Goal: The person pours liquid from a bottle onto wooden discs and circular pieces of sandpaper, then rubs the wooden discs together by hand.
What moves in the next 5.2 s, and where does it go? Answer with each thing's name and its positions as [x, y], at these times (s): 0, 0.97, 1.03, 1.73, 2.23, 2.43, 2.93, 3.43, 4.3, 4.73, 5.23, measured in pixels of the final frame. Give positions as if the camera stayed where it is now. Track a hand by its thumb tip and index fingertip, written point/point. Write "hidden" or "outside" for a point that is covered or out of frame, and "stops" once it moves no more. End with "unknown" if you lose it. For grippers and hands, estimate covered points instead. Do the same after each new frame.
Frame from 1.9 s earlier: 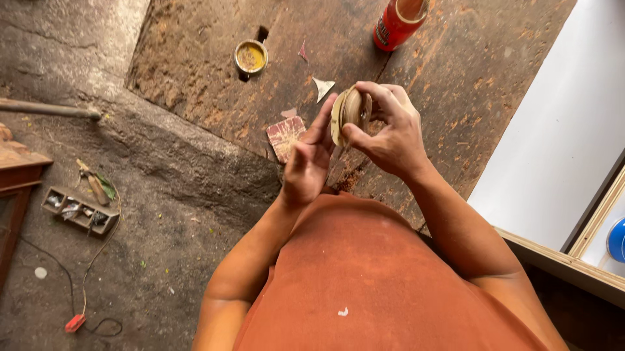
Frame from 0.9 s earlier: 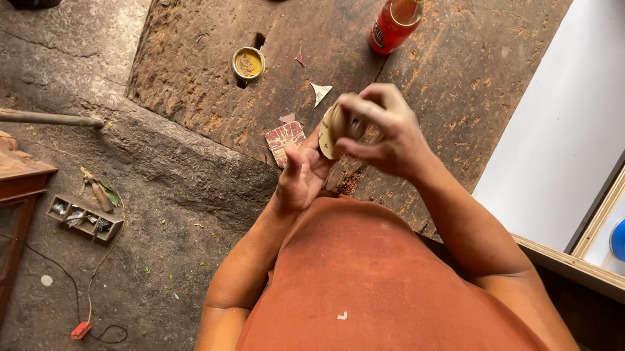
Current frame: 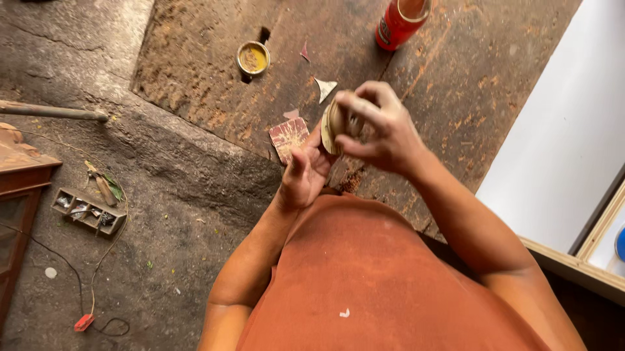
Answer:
round wooden disc pad: [346, 119] [369, 110] [358, 111] [340, 129] [351, 128] [356, 116] [358, 99] [364, 95] [356, 94] [350, 106] [351, 121]
circular sandpaper piece: [328, 131] [373, 132] [379, 137] [325, 131] [332, 133] [333, 129] [338, 128] [338, 131] [346, 138] [331, 131] [345, 123]
left hand: [289, 151]/[337, 107] [388, 209]/[376, 123] [394, 212]/[383, 128] [283, 144]/[337, 109] [296, 152]/[345, 108] [295, 150]/[338, 103] [301, 155]/[339, 103] [308, 165]/[340, 105] [321, 163]/[350, 110] [303, 155]/[340, 102] [357, 183]/[343, 101]
right hand: [336, 143]/[336, 98] [403, 124]/[365, 103] [406, 127]/[362, 106] [340, 155]/[337, 114] [345, 151]/[346, 107] [344, 142]/[348, 97] [341, 129]/[354, 84] [342, 127]/[354, 79] [342, 125]/[352, 81] [341, 133]/[344, 91] [365, 130]/[356, 99]

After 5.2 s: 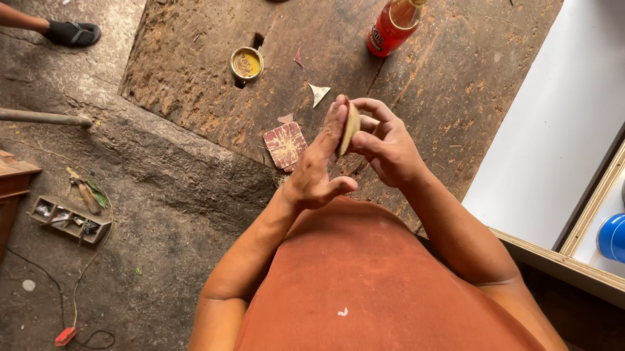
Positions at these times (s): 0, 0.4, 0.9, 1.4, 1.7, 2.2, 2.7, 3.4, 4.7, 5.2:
round wooden disc pad: [352, 127] [380, 134] [356, 123] [359, 118] [381, 116] [370, 110] [370, 110] [370, 110] [370, 110] [379, 107]
circular sandpaper piece: [345, 129] [366, 133] [343, 130] [335, 137] [330, 134] [307, 129] [318, 110] stops
glass bottle with red label: [394, 25] [394, 25] [394, 25] [394, 25] [394, 25] [394, 25] [398, 20] [375, 98] [448, 87] [448, 87]
small brown bottle cork: hidden hidden hidden hidden hidden hidden hidden [339, 95] hidden [253, 107]
left hand: [355, 187]/[340, 106] [374, 200]/[364, 120] [316, 155]/[345, 103] [285, 134]/[341, 119] [273, 128]/[328, 118] [247, 124]/[304, 112] [283, 96]/[261, 66] [335, 105]/[334, 92] [304, 107]/[296, 82] [370, 75]/[362, 99]
right hand: [361, 135]/[351, 105] [400, 135]/[369, 109] [350, 144]/[366, 103] [349, 138]/[357, 101] [389, 111]/[378, 95] [412, 94]/[413, 84] [372, 37]/[398, 4] [373, 121]/[378, 78] [426, 139]/[437, 121] [396, 132]/[396, 111]

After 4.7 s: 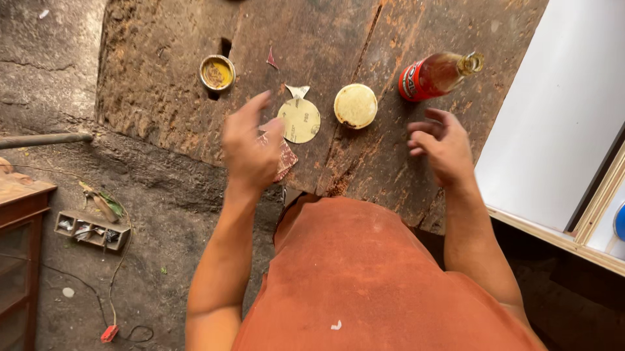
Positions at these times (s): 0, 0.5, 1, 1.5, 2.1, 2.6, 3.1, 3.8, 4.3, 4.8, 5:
round wooden disc pad: [355, 106] [361, 108] [343, 140] [319, 148] [313, 150] [313, 152] [321, 153] [328, 153] [335, 149] [337, 143] [344, 146]
glass bottle with red label: [435, 76] [435, 76] [435, 76] [435, 76] [368, 114] [364, 117] [365, 128] [371, 155] [378, 149] [373, 160] [384, 149]
left hand: [278, 123]/[265, 98] [347, 75]/[344, 98] [317, 135]/[326, 111] [293, 162]/[309, 119] [290, 164]/[296, 125] [296, 170]/[301, 123] [311, 173]/[312, 125] [318, 162]/[320, 118] [331, 164]/[330, 120] [336, 159]/[334, 119] [331, 160]/[337, 120]
right hand: [418, 133]/[429, 110] [384, 130]/[383, 105] [382, 149]/[371, 121] [412, 106]/[443, 75] [358, 121]/[375, 87] [367, 115]/[372, 90] [366, 136]/[373, 99] [372, 161]/[382, 124] [386, 162]/[394, 131] [380, 172]/[389, 145] [383, 171]/[391, 143]

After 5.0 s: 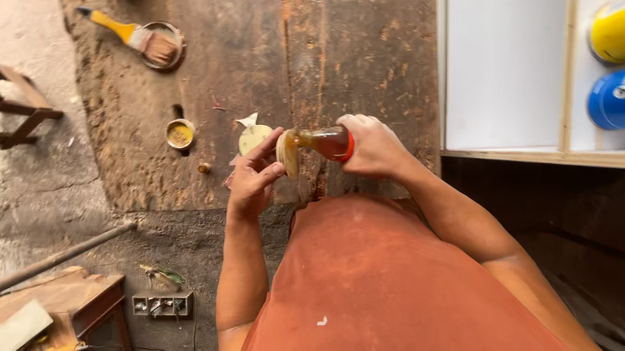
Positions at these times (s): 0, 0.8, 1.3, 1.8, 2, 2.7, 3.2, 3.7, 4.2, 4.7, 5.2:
round wooden disc pad: [288, 154] [282, 160] [275, 163] [229, 167] [238, 169] [290, 147] [317, 142] [343, 114] [348, 106] [357, 104] [333, 116]
glass bottle with red label: [330, 142] [321, 151] [319, 153] [301, 63] [272, 31] [269, 49] stops
small brown bottle cork: [203, 168] [203, 168] [203, 168] [203, 168] [203, 168] [203, 168] [203, 168] [203, 174] [227, 55] [252, 23] [245, 20]
left hand: [282, 171]/[279, 135] [286, 177]/[277, 139] [280, 184]/[275, 147] [210, 181]/[213, 146] [214, 182]/[229, 156] [260, 146]/[287, 128] [289, 149]/[307, 139] [211, 175]/[194, 175] [235, 60]/[209, 49] [245, 14]/[247, 9] [282, 151]/[229, 113]
right hand: [338, 162]/[336, 134] [332, 165]/[326, 137] [328, 170]/[321, 141] [290, 102]/[290, 61] [258, 67]/[265, 22] [307, 128]/[302, 137] [333, 117]/[310, 136] [371, 93]/[328, 107] [379, 82]/[332, 92] [387, 84]/[344, 90] [362, 97]/[316, 101]

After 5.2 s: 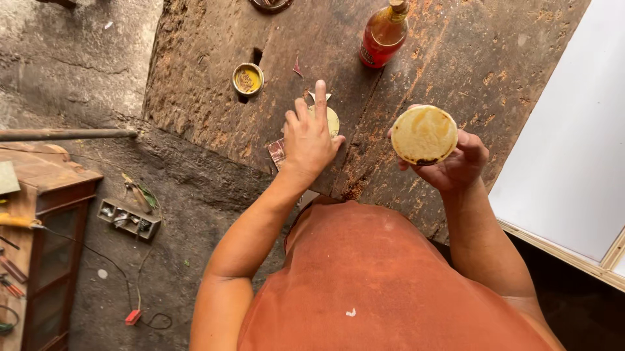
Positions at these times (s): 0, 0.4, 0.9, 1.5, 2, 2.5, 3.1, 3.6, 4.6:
round wooden disc pad: [424, 136] [411, 134] [361, 152] [314, 156] [279, 160] [229, 177] [216, 173] [306, 178] [331, 174]
circular sandpaper piece: [326, 122] [330, 122] [324, 149] [298, 159] [290, 148] [244, 169] [191, 205] [289, 200] [309, 188]
left hand: [342, 138]/[317, 79] [341, 139]/[320, 86] [334, 169]/[316, 113] [298, 187]/[272, 128] [271, 151]/[299, 139] [231, 178]/[264, 148] [156, 239]/[209, 166] [257, 245]/[286, 158] [272, 202]/[325, 151]
right hand: [467, 134]/[414, 112] [447, 132]/[401, 110] [366, 166]/[356, 128] [325, 180]/[304, 145] [291, 173]/[272, 142] [251, 185]/[215, 164] [237, 192]/[201, 162] [315, 194]/[295, 163] [341, 185]/[315, 157]

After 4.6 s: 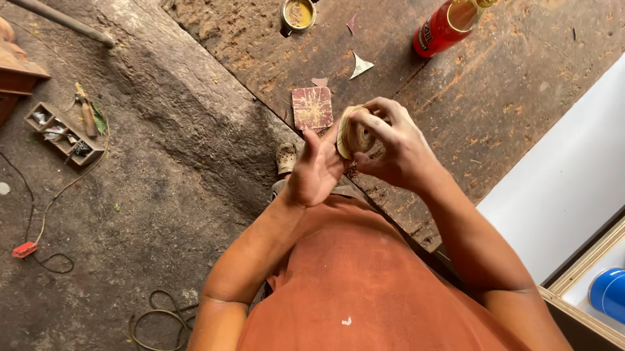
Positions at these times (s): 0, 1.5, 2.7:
round wooden disc pad: [359, 134] [387, 130] [420, 134]
circular sandpaper piece: [344, 135] [356, 132] [339, 103]
left hand: [306, 134]/[358, 111] [301, 122]/[360, 120] [273, 150]/[262, 119]
right hand: [362, 151]/[354, 109] [383, 158]/[376, 122] [486, 147]/[475, 137]

